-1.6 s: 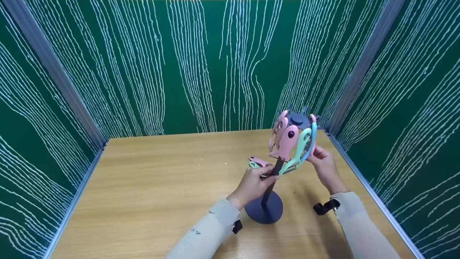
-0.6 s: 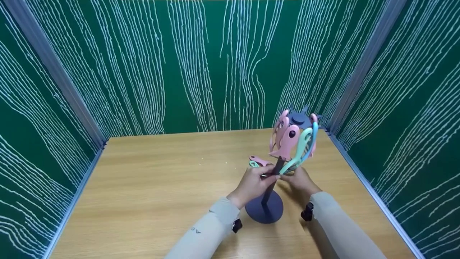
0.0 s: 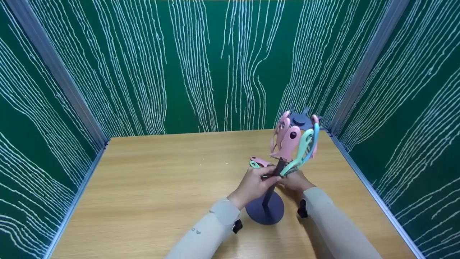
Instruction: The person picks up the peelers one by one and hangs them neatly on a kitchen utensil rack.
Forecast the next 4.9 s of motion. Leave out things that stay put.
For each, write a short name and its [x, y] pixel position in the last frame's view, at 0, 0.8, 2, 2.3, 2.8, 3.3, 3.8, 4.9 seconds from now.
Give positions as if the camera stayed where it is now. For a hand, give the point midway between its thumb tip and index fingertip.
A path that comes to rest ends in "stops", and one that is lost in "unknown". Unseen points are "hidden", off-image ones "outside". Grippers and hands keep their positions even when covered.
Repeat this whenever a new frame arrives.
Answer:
mint green peeler: [256, 165] hidden [292, 185] [291, 184] [289, 185] [289, 186] [292, 178] [303, 166]
pink peeler: [261, 162] hidden [296, 173] stops

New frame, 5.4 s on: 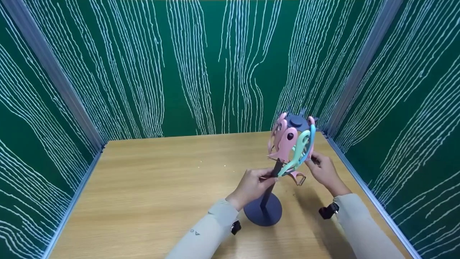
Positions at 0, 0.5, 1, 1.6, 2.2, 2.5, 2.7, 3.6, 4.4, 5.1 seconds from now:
mint green peeler: hidden hidden hidden [317, 122] [319, 114] [316, 113] [314, 115] [319, 139] [311, 143] [310, 144]
right hand: [312, 154] [315, 147] [319, 136] [330, 123] [333, 114] [330, 113] [328, 114] [325, 134] [318, 147] [318, 149]

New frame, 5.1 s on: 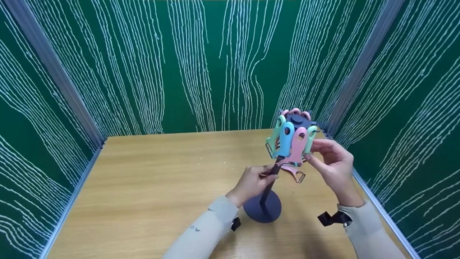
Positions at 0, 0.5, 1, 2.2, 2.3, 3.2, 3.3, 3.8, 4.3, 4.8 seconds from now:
right hand: [318, 147] [324, 146] [320, 148] [307, 157] [306, 158] [300, 167] [300, 168] [300, 173] [298, 174] [298, 166]

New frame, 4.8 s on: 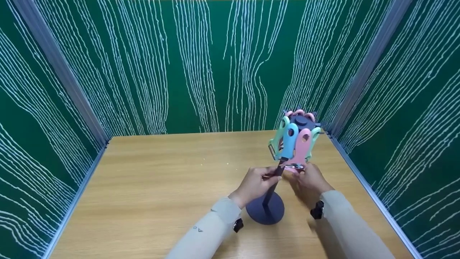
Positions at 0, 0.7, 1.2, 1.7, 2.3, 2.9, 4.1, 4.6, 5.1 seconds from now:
pink peeler: [293, 170] [307, 165] [309, 163] [314, 156] [321, 142] [328, 124] [332, 131] [326, 134] [322, 140]
right hand: [302, 168] [310, 164] [313, 159] [319, 150] [327, 135] [338, 125] [342, 132] [336, 136] [331, 138]

